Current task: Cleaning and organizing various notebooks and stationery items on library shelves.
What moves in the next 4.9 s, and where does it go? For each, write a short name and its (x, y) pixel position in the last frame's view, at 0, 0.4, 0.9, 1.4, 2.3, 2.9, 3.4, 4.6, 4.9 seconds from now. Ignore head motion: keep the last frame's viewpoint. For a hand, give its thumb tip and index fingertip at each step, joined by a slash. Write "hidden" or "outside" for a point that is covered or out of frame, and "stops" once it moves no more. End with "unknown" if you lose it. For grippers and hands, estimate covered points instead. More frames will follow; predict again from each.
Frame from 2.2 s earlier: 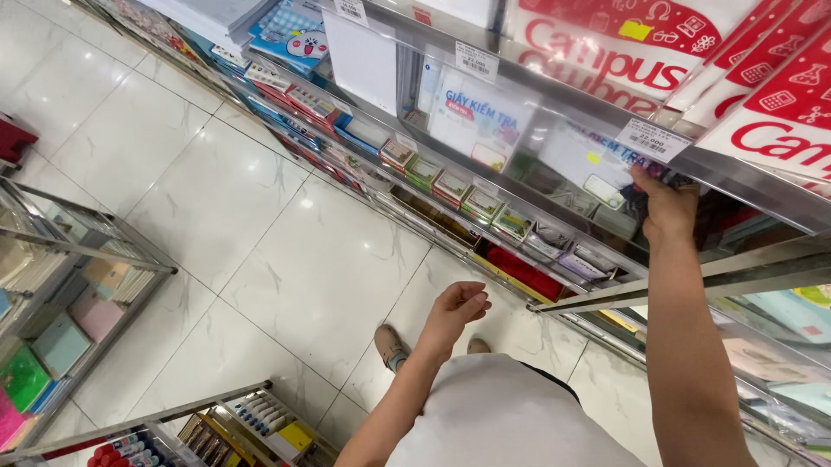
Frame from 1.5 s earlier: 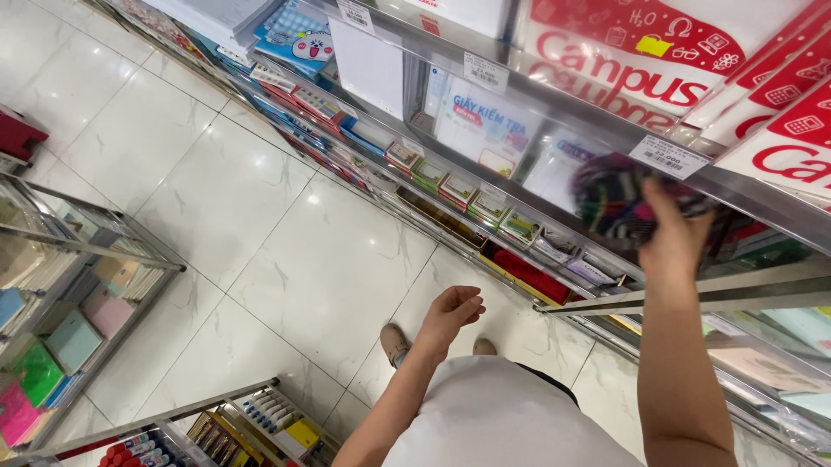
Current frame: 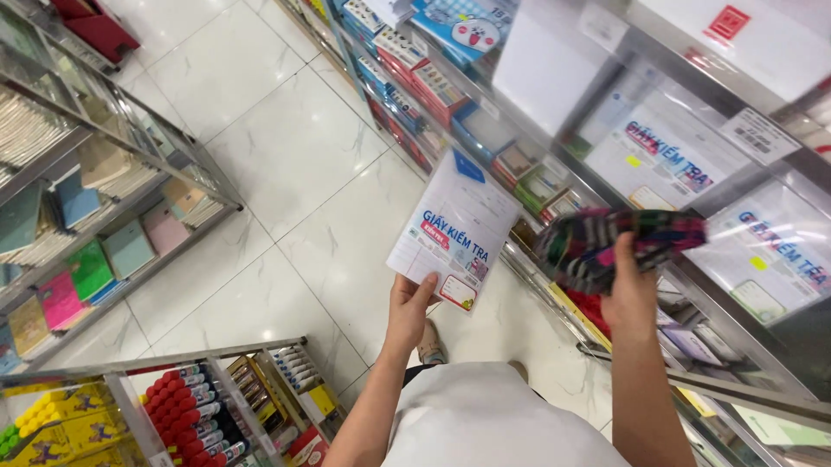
multicolored woven cloth: (608, 246) (404, 257) (363, 246) (471, 257) (573, 291) (742, 215) (798, 254) (601, 195) (472, 178)
white test paper pack with blue lettering: (454, 230) (456, 211) (410, 220) (422, 225) (515, 255) (652, 174) (662, 163) (662, 163) hidden
left hand: (433, 275)/(432, 262) (421, 289)/(408, 254) (380, 282)/(377, 254) (362, 270)/(363, 249) (450, 288)/(450, 276) (566, 259)/(576, 215) (636, 247)/(647, 178) (507, 215)/(512, 172) (372, 258)/(367, 236)
right hand: (626, 237)/(627, 226) (389, 303)/(381, 258) (372, 281)/(343, 248) (483, 216)/(462, 204) (543, 286)/(555, 272) (716, 188)/(748, 180) outside (608, 186)/(623, 166) (472, 174)/(473, 159)

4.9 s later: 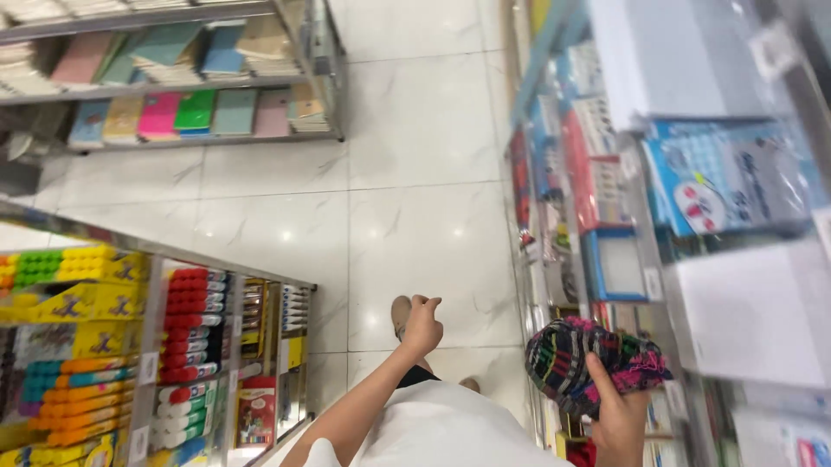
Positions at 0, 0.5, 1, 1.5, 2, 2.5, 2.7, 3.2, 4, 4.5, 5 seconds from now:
multicolored woven cloth: (588, 363) (418, 217) (366, 175) (323, 60) (300, 71) (243, 36) (214, 18) (184, 1) outside outside outside
left hand: (430, 322)/(440, 299) (360, 281)/(354, 263) (340, 264)/(330, 259) (312, 167)/(309, 170) (297, 157)/(287, 160) (235, 109)/(226, 109) (187, 74)/(174, 67) outside outside outside outside
right hand: (592, 361)/(603, 345) (415, 212)/(417, 198) (362, 168)/(361, 164) (317, 56)/(315, 53) (294, 63)/(292, 64) (235, 29)/(238, 38) (208, 14)/(210, 18) outside/(181, 2) outside outside outside

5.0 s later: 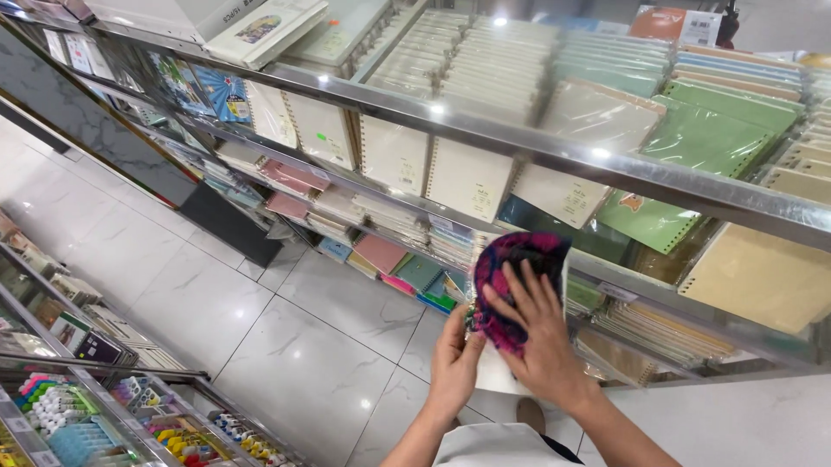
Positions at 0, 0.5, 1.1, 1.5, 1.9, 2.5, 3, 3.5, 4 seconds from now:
multicolored woven cloth: (517, 283) (604, 343) (641, 374) (664, 390) (668, 409) (648, 397) (677, 427) (741, 436) (569, 340)
white spiral notebook with green sticker: (514, 318) (521, 321) (572, 317) (600, 198) (590, 184) (594, 198) stops
pale yellow spiral notebook: (766, 270) (766, 270) (766, 270) (766, 270) (766, 270) (766, 270) (791, 266) (720, 283) (603, 295)
left hand: (486, 332)/(481, 305) (482, 329)/(478, 304) (529, 319)/(528, 306) (559, 211)/(552, 194) (558, 191)/(554, 186) (593, 224)/(555, 188) (740, 281)/(712, 265) (673, 286)/(665, 255) (526, 320)/(534, 304)
right hand: (490, 337)/(484, 287) (624, 326)/(593, 315) (645, 362)/(623, 338) (719, 403)/(697, 375) (718, 423)/(696, 396) (684, 395)/(648, 374) (724, 434)/(685, 408) (796, 451)/(768, 418) (525, 396)/(540, 338)

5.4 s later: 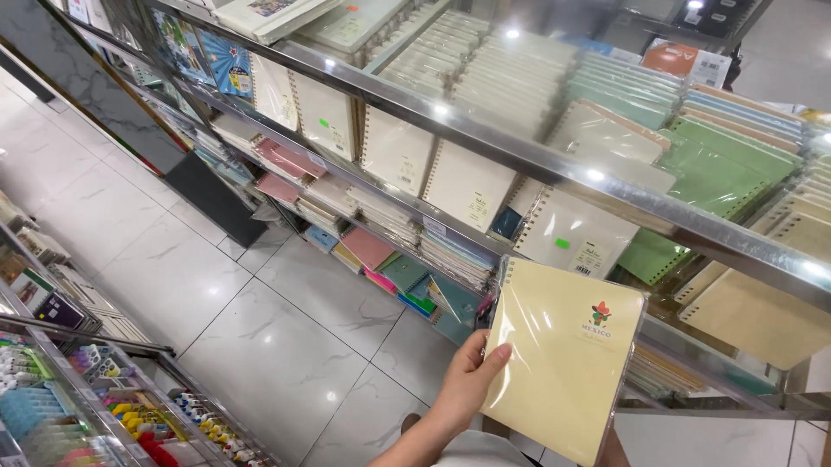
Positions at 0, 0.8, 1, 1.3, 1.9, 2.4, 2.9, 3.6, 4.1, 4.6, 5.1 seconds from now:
multicolored woven cloth: (490, 309) (652, 435) (663, 457) (662, 453) (641, 446) (566, 402) (480, 279) (472, 217) (425, 326) (434, 307) (396, 302)
pale yellow spiral notebook: (561, 357) (604, 371) (648, 337) (752, 298) (775, 304) (741, 315) (741, 315) hidden hidden hidden hidden
cream spiral notebook with label: (467, 183) (467, 183) (467, 183) (467, 183) (467, 183) (467, 183) (467, 183) (466, 167) (394, 257) (352, 318) (360, 351)
left hand: (506, 347)/(512, 344) (550, 349)/(552, 338) (601, 322)/(603, 307) (698, 297)/(695, 285) (745, 309)/(717, 270) (559, 269)/(545, 238) (414, 317)/(406, 298) (349, 345)/(350, 336) (341, 329)/(349, 296) (343, 355)/(344, 333) (354, 390)/(358, 353)
right hand: (599, 368)/(576, 350) (649, 408)/(630, 378) (681, 445)/(657, 417) (694, 464)/(670, 444) (671, 451)/(645, 440) (586, 397)/(570, 397) (476, 278)/(507, 226) (473, 204)/(489, 193) (434, 299)/(440, 284) (449, 309)/(469, 278) (381, 305)/(388, 304)

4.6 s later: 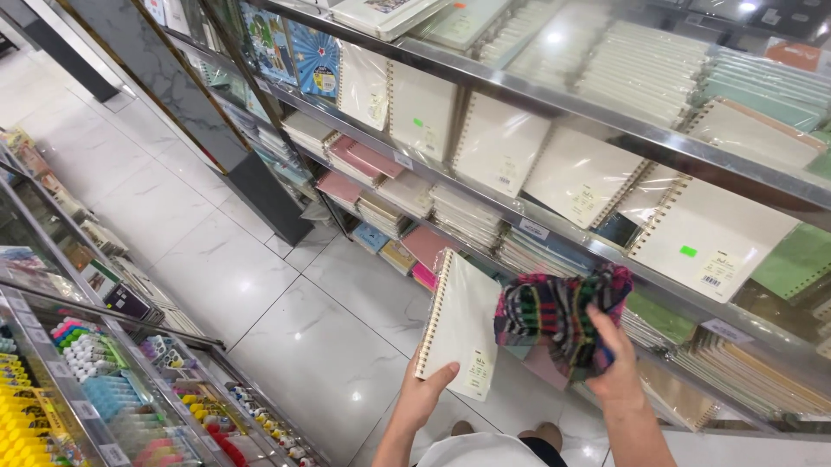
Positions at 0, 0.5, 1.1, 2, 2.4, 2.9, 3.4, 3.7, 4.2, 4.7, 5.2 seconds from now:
multicolored woven cloth: (561, 319) (502, 311) (568, 306) (490, 369) (549, 393) (595, 297) (609, 219) (618, 220) (541, 216) (506, 208) (507, 209)
cream spiral notebook with label: (461, 326) (484, 359) (490, 342) (481, 401) (437, 329) (578, 249) (573, 190) (577, 194) (601, 205) stops
left hand: (454, 364)/(449, 341) (478, 402)/(476, 363) (466, 393)/(469, 355) (451, 418)/(466, 400) (404, 370)/(399, 356) (472, 347)/(465, 326) (477, 309)/(480, 298) (506, 278)/(511, 266) (473, 175)/(456, 160) (481, 148)/(447, 133) (481, 166)/(458, 150)
right hand: (586, 322)/(598, 290) (490, 314)/(489, 312) (557, 300)/(551, 285) (490, 379)/(500, 383) (548, 383)/(544, 350) (603, 282)/(603, 265) (616, 195)/(628, 185) (621, 200)/(662, 174) (544, 204)/(552, 183) (507, 199)/(534, 163) (512, 196)/(529, 167)

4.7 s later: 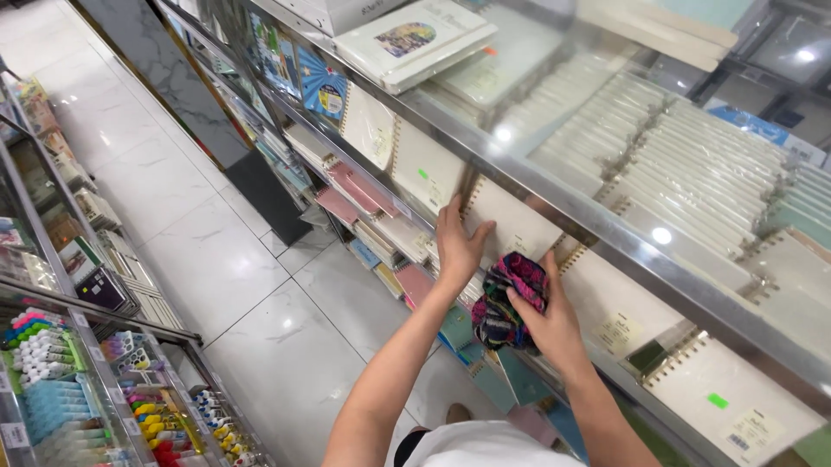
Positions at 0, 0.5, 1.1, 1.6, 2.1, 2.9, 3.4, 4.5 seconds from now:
multicolored woven cloth: (509, 302) (510, 308) (504, 288) (329, 271) (285, 342) (400, 274) (401, 342) (580, 420)
white spiral notebook with barcode label: (512, 227) (510, 238) (363, 288) (346, 321) (291, 301) (335, 334) (338, 319) (515, 231)
left hand: (492, 221)/(456, 194) (488, 250)/(464, 221) (344, 304)/(339, 281) (312, 318)/(326, 311) (229, 310)/(275, 303) (290, 328)/(309, 322) (298, 316)/(311, 313) (489, 209)/(485, 182)
right hand: (512, 294)/(551, 254) (517, 297)/(543, 261) (499, 312)/(512, 275) (308, 314)/(298, 260) (282, 380)/(256, 336) (413, 271)/(383, 260) (404, 333)/(387, 325) (561, 406)/(589, 395)

